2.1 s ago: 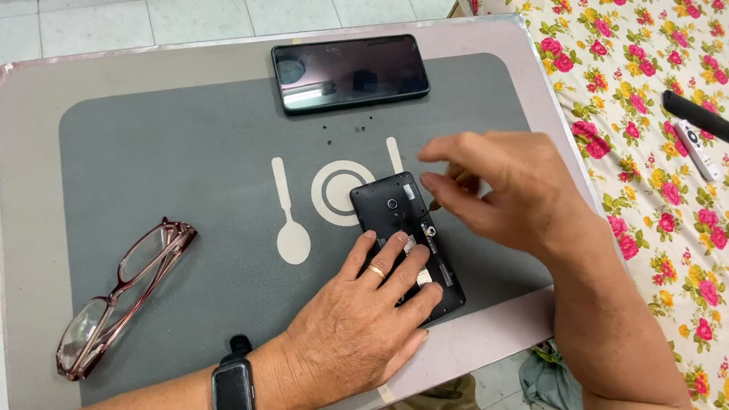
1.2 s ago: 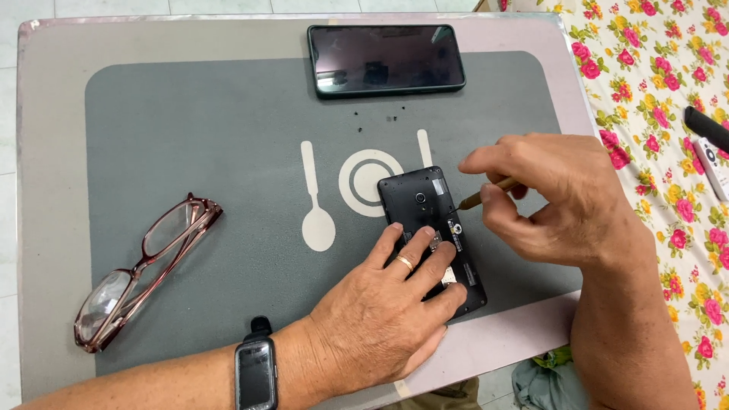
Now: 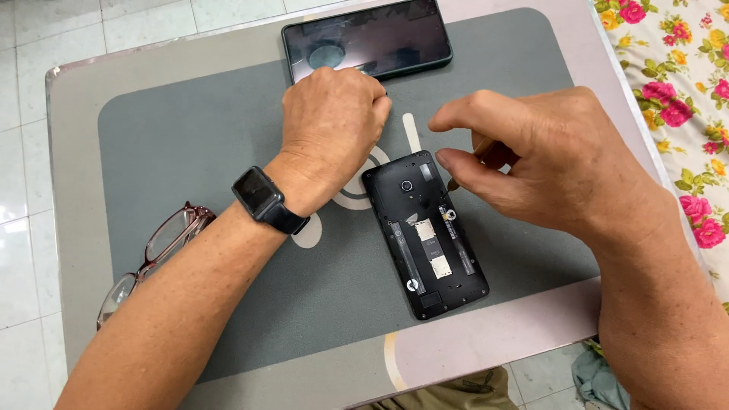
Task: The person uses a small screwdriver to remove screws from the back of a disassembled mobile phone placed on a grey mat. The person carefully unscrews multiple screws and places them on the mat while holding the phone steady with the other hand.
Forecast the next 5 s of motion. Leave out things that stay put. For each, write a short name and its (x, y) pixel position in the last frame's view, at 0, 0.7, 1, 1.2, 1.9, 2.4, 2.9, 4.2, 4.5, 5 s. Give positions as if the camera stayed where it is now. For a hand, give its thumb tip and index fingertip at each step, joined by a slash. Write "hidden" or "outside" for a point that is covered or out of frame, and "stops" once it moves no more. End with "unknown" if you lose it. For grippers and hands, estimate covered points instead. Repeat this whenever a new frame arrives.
small brass-coloured screwdriver: (476, 163) (477, 154) (479, 152) (480, 154) (478, 169) (463, 184) (466, 185) (427, 171) (422, 166) (413, 178)
black phone with back cover removed: (425, 235) (425, 235) (425, 235) (425, 235) (425, 235) (425, 235) (422, 230) (387, 225) stops
left hand: (362, 104)/(355, 130) (316, 91)/(304, 91) (342, 105)/(330, 126) (345, 99)/(337, 127) (384, 205)/(388, 187) (428, 294)/(403, 213) (446, 362)/(464, 313) (406, 297)/(359, 306) (397, 301)/(389, 276) (371, 304)/(373, 289)
right hand: (451, 149)/(444, 130) (454, 150)/(444, 128) (457, 153)/(443, 127) (462, 158)/(445, 127) (464, 163)/(447, 144) (466, 162)/(441, 156) (487, 185)/(438, 161) (422, 167)/(408, 150) (439, 165)/(388, 153) (422, 156)/(384, 158)

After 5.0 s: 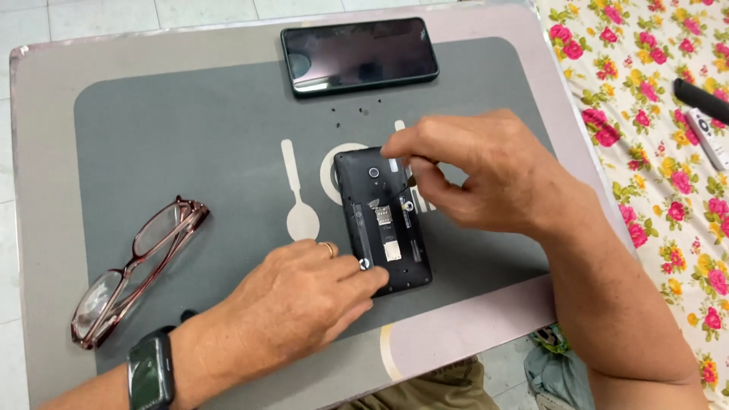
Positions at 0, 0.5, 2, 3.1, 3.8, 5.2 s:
small brass-coloured screwdriver: (418, 175) (422, 168) (424, 173) (426, 175) (425, 180) (432, 167)
left hand: (368, 299)/(371, 283) (346, 282)/(369, 287) (375, 364)/(369, 247) (369, 362)/(369, 252) stops
right hand: (426, 156)/(393, 156) (413, 150)/(397, 154) (433, 141)/(412, 154) (419, 147)/(414, 157) (433, 161)/(408, 168) (420, 168)/(412, 151)

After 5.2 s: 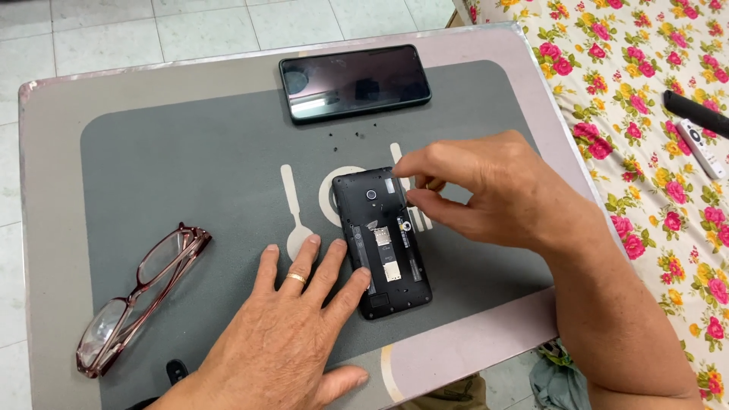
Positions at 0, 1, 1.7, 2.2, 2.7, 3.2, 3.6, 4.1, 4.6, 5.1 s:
right hand: (413, 192)/(404, 176) (415, 174)/(403, 169) (418, 178)/(401, 178) (423, 189)/(406, 180) (423, 179)/(397, 177) (423, 176)/(396, 178) (409, 179)/(401, 176) (428, 184)/(395, 175) (421, 183)/(399, 180) (411, 177)/(407, 186)

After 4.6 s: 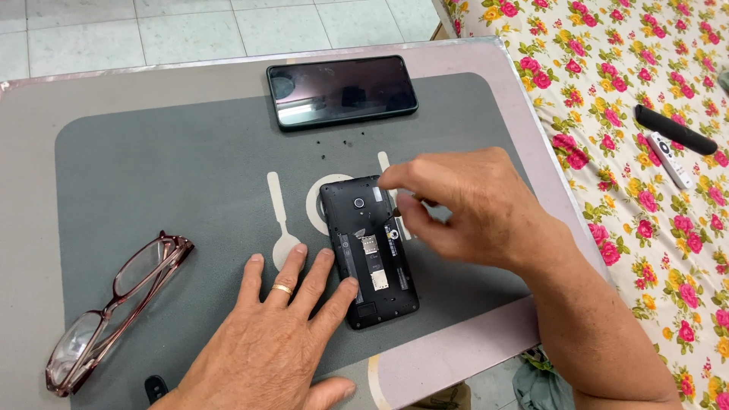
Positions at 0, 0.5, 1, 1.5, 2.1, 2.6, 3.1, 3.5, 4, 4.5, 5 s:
left hand: (353, 389)/(355, 283) (352, 389)/(352, 285) (353, 389)/(354, 282) (354, 389)/(353, 282) (352, 390)/(353, 282) (352, 390)/(353, 282) (353, 390)/(354, 282) (352, 387)/(354, 281) (351, 389)/(353, 281) outside/(359, 287) outside/(358, 289)
right hand: (408, 191)/(386, 188) (398, 186)/(394, 195) (415, 194)/(386, 190) (395, 192)/(389, 191) (391, 194)/(384, 180) (410, 193)/(383, 191) (388, 206)/(376, 197) (394, 192)/(383, 190) (407, 193)/(383, 180) (403, 185)/(394, 186) (410, 180)/(391, 186)

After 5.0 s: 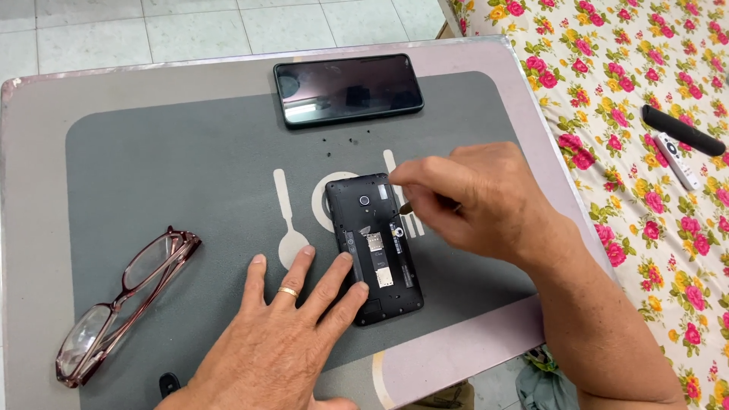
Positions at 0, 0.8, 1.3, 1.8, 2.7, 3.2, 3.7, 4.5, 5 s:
left hand: outside/(363, 287) (357, 404)/(363, 288) (551, 221)/(519, 234) (561, 240)/(539, 239) (368, 293)/(362, 267) (369, 328)/(369, 282) (373, 329)/(370, 283) (367, 336)/(371, 283) (363, 335)/(370, 288)
right hand: (416, 178)/(397, 184) (430, 190)/(391, 188) (419, 175)/(395, 162) (417, 158)/(392, 151) (419, 187)/(396, 195) (416, 173)/(407, 186) (405, 179)/(403, 187) (426, 182)/(393, 180) (417, 169)/(394, 173)

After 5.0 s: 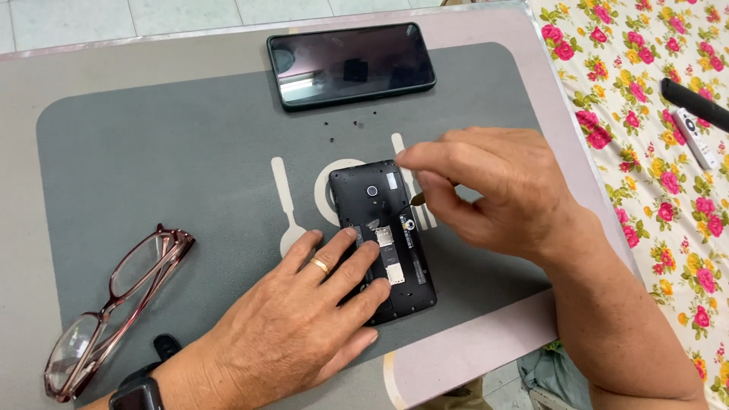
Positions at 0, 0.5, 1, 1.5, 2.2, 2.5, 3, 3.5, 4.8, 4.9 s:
right hand: (432, 156)/(407, 162) (429, 164)/(407, 166) (448, 170)/(408, 165) (431, 174)/(407, 173) (443, 175)/(401, 174) (441, 183)/(395, 184) (428, 171)/(405, 164) (441, 173)/(404, 169) (450, 181)/(408, 180) (423, 166)/(417, 177)

